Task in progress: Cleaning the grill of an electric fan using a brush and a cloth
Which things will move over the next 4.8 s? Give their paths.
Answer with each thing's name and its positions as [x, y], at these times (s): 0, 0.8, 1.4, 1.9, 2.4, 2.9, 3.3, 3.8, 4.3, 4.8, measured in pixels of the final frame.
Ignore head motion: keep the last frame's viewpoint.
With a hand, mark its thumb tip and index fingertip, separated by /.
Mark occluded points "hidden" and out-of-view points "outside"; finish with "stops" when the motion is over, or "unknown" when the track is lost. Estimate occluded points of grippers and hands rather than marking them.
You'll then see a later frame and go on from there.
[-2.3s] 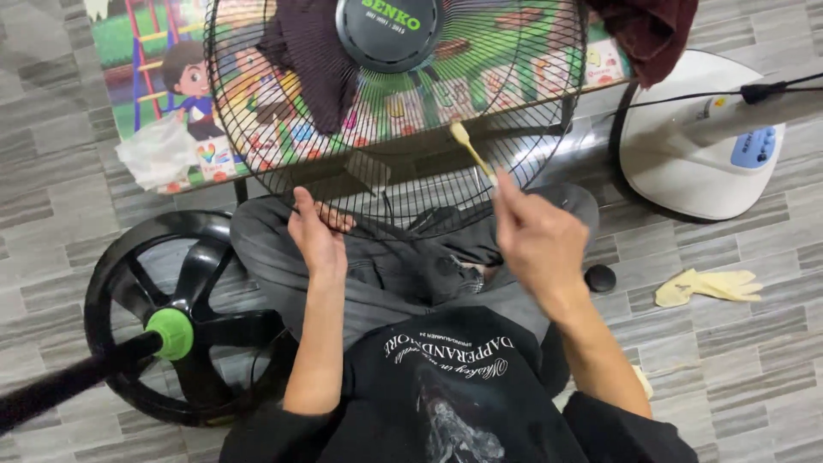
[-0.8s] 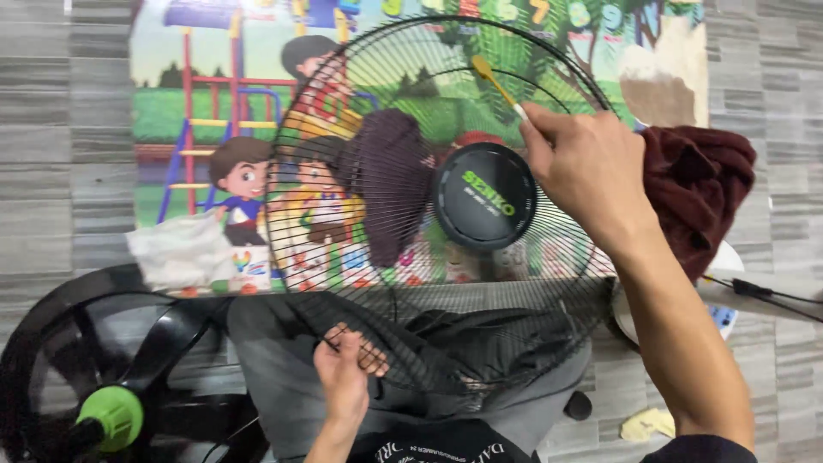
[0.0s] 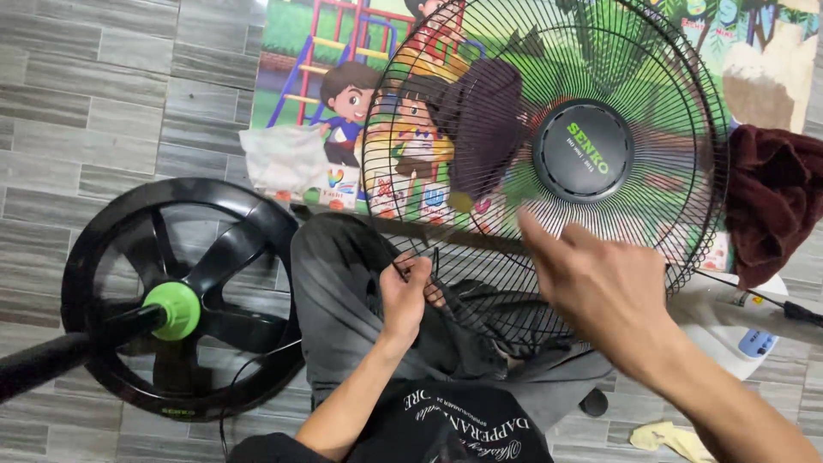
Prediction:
black wire fan grill: [553, 161] [530, 162] [522, 158] [521, 158] [523, 173] [526, 186] [531, 197] [536, 211] [515, 213] [512, 214]
yellow toothbrush: [491, 208] [462, 70] [433, 127] [404, 192] [438, 276] [464, 304] [434, 268] [462, 308] [501, 346] [551, 350]
left hand: [422, 262]/[416, 267] [424, 253]/[415, 269] [428, 254]/[419, 272] [410, 251]/[418, 264] [377, 243]/[402, 271] [371, 240]/[394, 266] [366, 242]/[388, 269] [368, 246]/[389, 276] [382, 270]/[405, 282] [449, 306]/[433, 312]
right hand: [534, 235]/[524, 201] [491, 90]/[506, 92] [457, 127]/[459, 128] [441, 183]/[434, 172] [479, 266]/[467, 247] [522, 316]/[492, 280] [486, 282]/[470, 253] [515, 338]/[499, 311] [522, 373]/[524, 360] [538, 374]/[547, 364]

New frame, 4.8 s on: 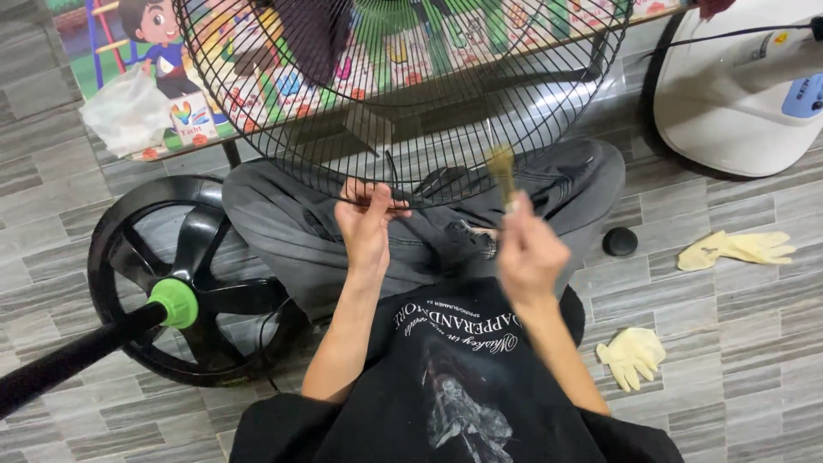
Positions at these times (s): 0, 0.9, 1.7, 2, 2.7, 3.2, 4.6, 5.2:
black wire fan grill: [401, 45] [399, 40] [397, 45] [395, 52] [386, 53] [387, 15] outside outside
yellow toothbrush: [505, 180] [494, 191] [513, 185] [532, 171] [562, 139] [560, 152] [654, 27] outside
right hand: [503, 213]/[504, 196] [516, 210]/[515, 199] [529, 209]/[532, 191] [526, 209]/[530, 191] [545, 182]/[548, 165] [566, 186]/[573, 164] [670, 74]/[682, 56] outside

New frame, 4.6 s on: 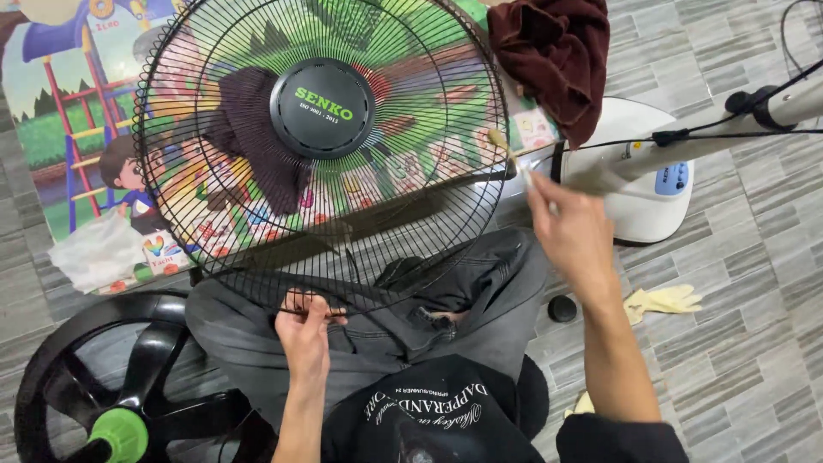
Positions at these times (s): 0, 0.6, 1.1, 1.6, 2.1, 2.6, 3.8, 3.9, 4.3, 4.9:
black wire fan grill: [321, 135] [322, 122] [322, 118] [324, 123] [296, 120] [284, 119] [311, 125] [316, 127] [325, 125] [309, 124]
yellow toothbrush: [513, 158] outside outside [139, 77] [128, 137] [169, 195] [451, 232] [419, 260] [427, 268] [494, 202]
left hand: [319, 300]/[312, 308] [323, 294]/[309, 304] [336, 285]/[316, 289] [337, 276]/[314, 288] [318, 266]/[294, 284] [313, 262]/[290, 282] [326, 281]/[295, 285] [328, 277]/[296, 285] [325, 280]/[296, 290] [315, 290]/[294, 299]
right hand: [532, 189]/[537, 175] [471, 21]/[475, 20] outside [160, 84]/[196, 99] [158, 131]/[196, 144] [187, 178]/[214, 182] [475, 248]/[464, 238] [443, 271]/[434, 267] [453, 282]/[448, 271] [504, 236]/[503, 219]

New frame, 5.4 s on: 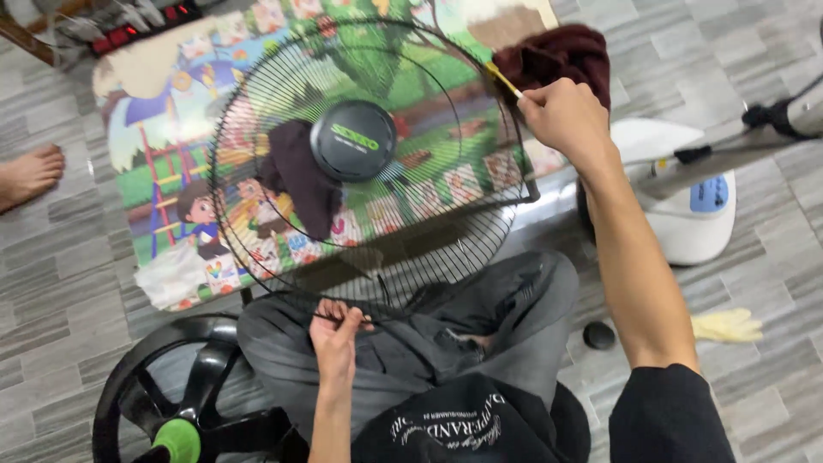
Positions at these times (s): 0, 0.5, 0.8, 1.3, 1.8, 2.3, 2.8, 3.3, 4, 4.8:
black wire fan grill: [360, 161] [323, 153] [321, 154] [316, 144] [316, 153] [313, 180] [335, 193] [340, 204] [343, 174] [343, 174]
yellow toothbrush: [507, 84] [361, 3] [285, 69] [253, 213] [300, 261] [367, 278] [363, 277] [374, 285] [595, 113] hidden
maroon cloth: [559, 58] [559, 58] [559, 58] [559, 58] [559, 58] [559, 58] [559, 58] [559, 58] [559, 58] [692, 147]
left hand: [355, 312]/[338, 318] [371, 299]/[348, 303] [378, 291]/[356, 299] [383, 270]/[358, 282] [370, 266]/[353, 274] [324, 285]/[333, 268] [324, 283]/[335, 269] [322, 286]/[340, 272] [354, 304]/[371, 292] [547, 290]/[560, 266]
right hand: [528, 106]/[526, 103] [382, 19]/[392, 23] [282, 56]/[303, 63] [271, 213]/[290, 220] [321, 248]/[326, 242] [406, 277]/[380, 261] [404, 274]/[387, 269] [411, 285]/[399, 280] [578, 140]/[582, 142] outside/[809, 75]

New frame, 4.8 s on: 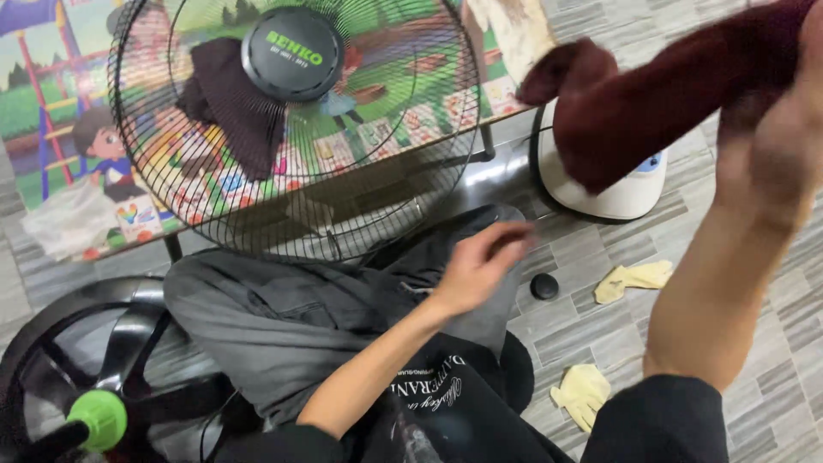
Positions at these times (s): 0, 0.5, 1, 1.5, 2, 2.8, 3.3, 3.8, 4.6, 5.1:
black wire fan grill: [293, 87] [293, 87] [293, 87] [293, 87] [318, 167] [323, 168] [312, 168] [319, 163] [304, 159] [299, 159]
yellow toothbrush: hidden hidden hidden [505, 275] [437, 215] [408, 232] [430, 213] [419, 218] [438, 184] [376, 270]
maroon cloth: [662, 96] [559, 224] [490, 249] [426, 278] [363, 259] [358, 255] [352, 261] [352, 262] [307, 258] [349, 278]
left hand: [518, 250]/[530, 226] [528, 224]/[510, 233] [508, 238]/[512, 251] [402, 280]/[422, 263] [363, 256]/[377, 242] [364, 252]/[371, 243] [360, 255]/[365, 247] [357, 253]/[359, 248] [315, 242]/[317, 242] [354, 272]/[355, 275]
right hand: outside/[783, 14] [728, 266]/[696, 240] [515, 295]/[500, 307] [522, 296]/[514, 304] [464, 200]/[464, 199] [436, 216]/[438, 214] [459, 196]/[461, 192] [439, 204]/[449, 195] [461, 184]/[470, 170] [398, 283]/[400, 287]

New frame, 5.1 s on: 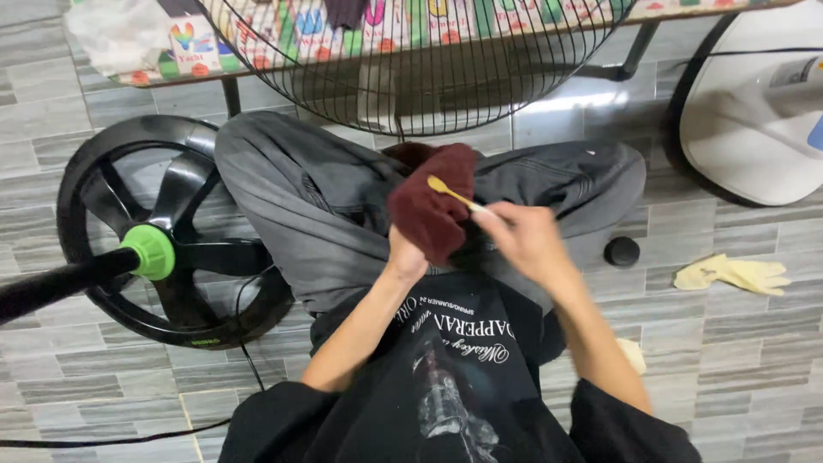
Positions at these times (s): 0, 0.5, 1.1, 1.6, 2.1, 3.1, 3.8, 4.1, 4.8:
black wire fan grill: [414, 32] [414, 32] [417, 27] [420, 23] [432, 30] [404, 18] [396, 18] [392, 15] [385, 16]
yellow toothbrush: [459, 197] [479, 195] [480, 130] [456, 129] [497, 131] [453, 131] [487, 122] [451, 126] [481, 120]
maroon cloth: [432, 199] [448, 178] [418, 158] [396, 144] [400, 148] [414, 147] [412, 136] [421, 142] [392, 139]
left hand: [436, 192]/[436, 195] [441, 151]/[443, 179] unknown
right hand: [481, 219]/[480, 223] [498, 197]/[507, 194] [514, 132]/[528, 129] [492, 123]/[516, 135] [528, 128]/[551, 128] [481, 138]/[500, 137] [527, 134]/[541, 133] [478, 134]/[497, 132] [513, 129]/[529, 129]

